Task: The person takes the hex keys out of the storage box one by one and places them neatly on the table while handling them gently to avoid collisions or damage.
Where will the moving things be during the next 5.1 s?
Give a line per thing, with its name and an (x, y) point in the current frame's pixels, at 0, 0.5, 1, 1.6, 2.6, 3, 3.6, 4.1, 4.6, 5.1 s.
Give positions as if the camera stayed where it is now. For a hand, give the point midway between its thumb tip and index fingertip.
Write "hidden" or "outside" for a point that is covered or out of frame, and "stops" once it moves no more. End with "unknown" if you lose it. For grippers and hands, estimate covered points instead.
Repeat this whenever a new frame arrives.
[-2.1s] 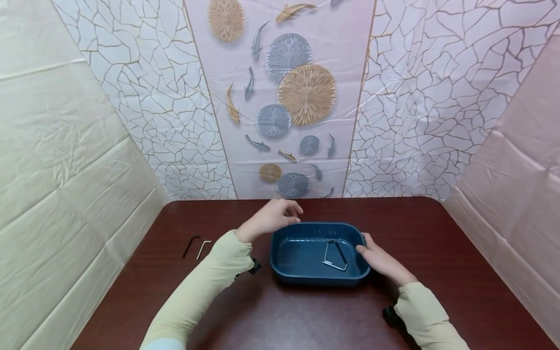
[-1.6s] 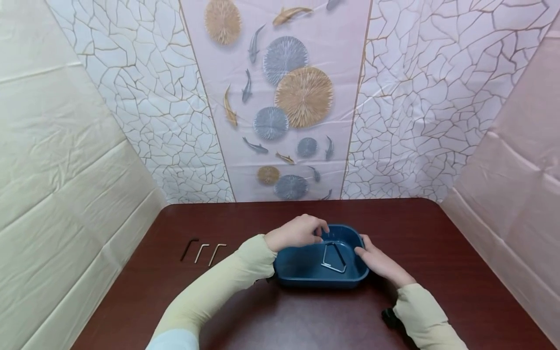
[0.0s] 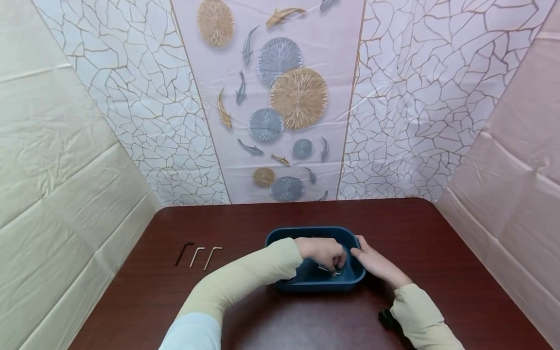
silver hex key: (330, 271) (335, 273) (334, 274) (331, 263) (314, 225) (288, 209) (241, 222) (230, 244) (230, 253) (228, 254)
left hand: (343, 270) (341, 271) (340, 270) (343, 260) (324, 221) (298, 206) (251, 217) (240, 238) (240, 247) (238, 246)

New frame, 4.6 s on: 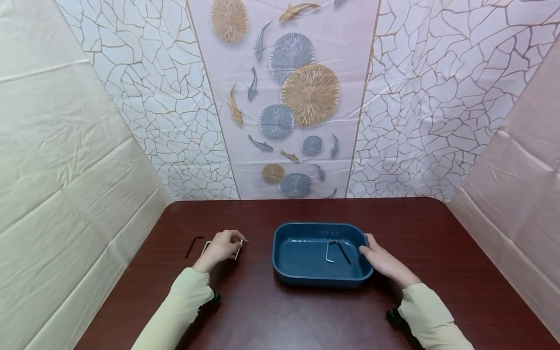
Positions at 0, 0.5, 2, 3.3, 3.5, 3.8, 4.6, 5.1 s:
left hand: (249, 242) (246, 242) (241, 245) (259, 216) (278, 211) (311, 215) (342, 243) (341, 253)

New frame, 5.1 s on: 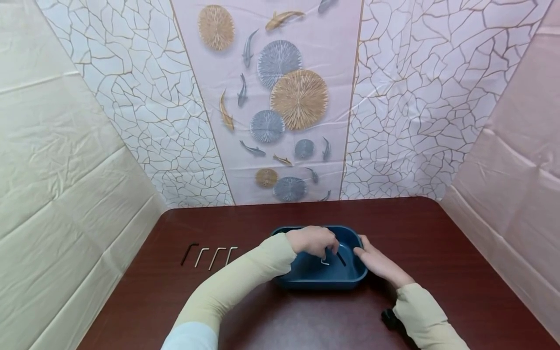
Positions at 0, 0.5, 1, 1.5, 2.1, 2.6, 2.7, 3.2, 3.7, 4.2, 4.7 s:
silver hex key: (322, 260) (325, 260) (327, 261) (325, 260) (328, 259) (321, 253) (322, 253) (325, 247) (317, 232) (282, 211) (244, 211)
left hand: (335, 255) (334, 264) (334, 264) (331, 262) (334, 259) (338, 250) (338, 250) (339, 239) (330, 224) (294, 205) (255, 204)

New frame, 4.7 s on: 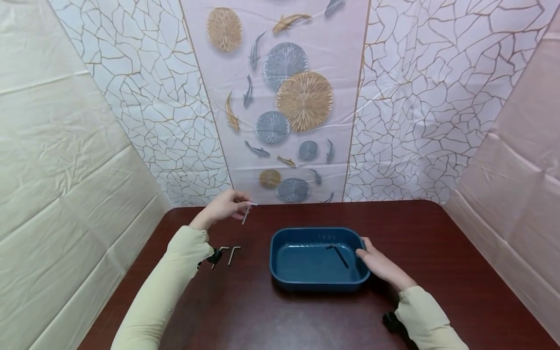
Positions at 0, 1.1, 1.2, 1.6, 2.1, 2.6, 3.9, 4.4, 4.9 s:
silver hex key: (248, 211) (249, 251) stops
left hand: (258, 204) (259, 244) (260, 245) (260, 245) (259, 244) (259, 244) (254, 245) (261, 227) (293, 216)

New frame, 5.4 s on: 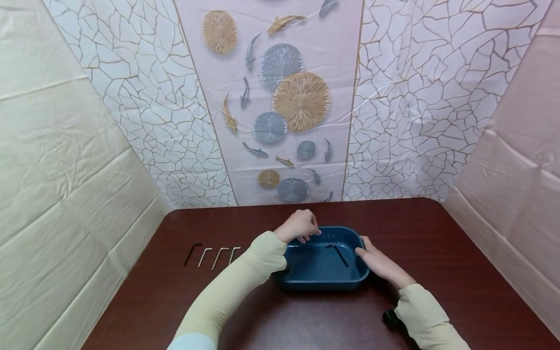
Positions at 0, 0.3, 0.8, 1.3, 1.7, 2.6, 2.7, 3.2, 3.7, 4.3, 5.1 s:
left hand: (324, 232) (336, 240) (344, 246) (355, 252) (353, 251) (355, 259) (354, 259) (351, 254) (348, 254) (347, 253) (347, 248)

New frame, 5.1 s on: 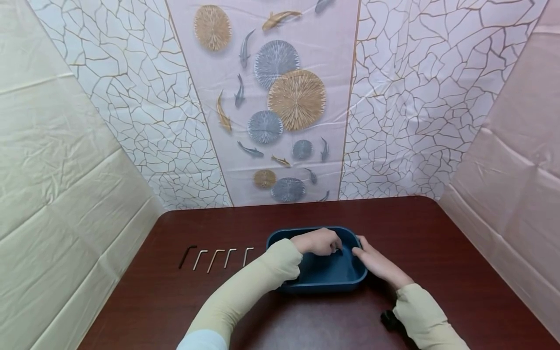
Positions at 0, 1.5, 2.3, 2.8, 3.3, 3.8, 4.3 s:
black hex key: (337, 250) (210, 206) (171, 243) stops
left hand: (344, 248) (222, 199) (183, 236) (184, 241) (181, 242) stops

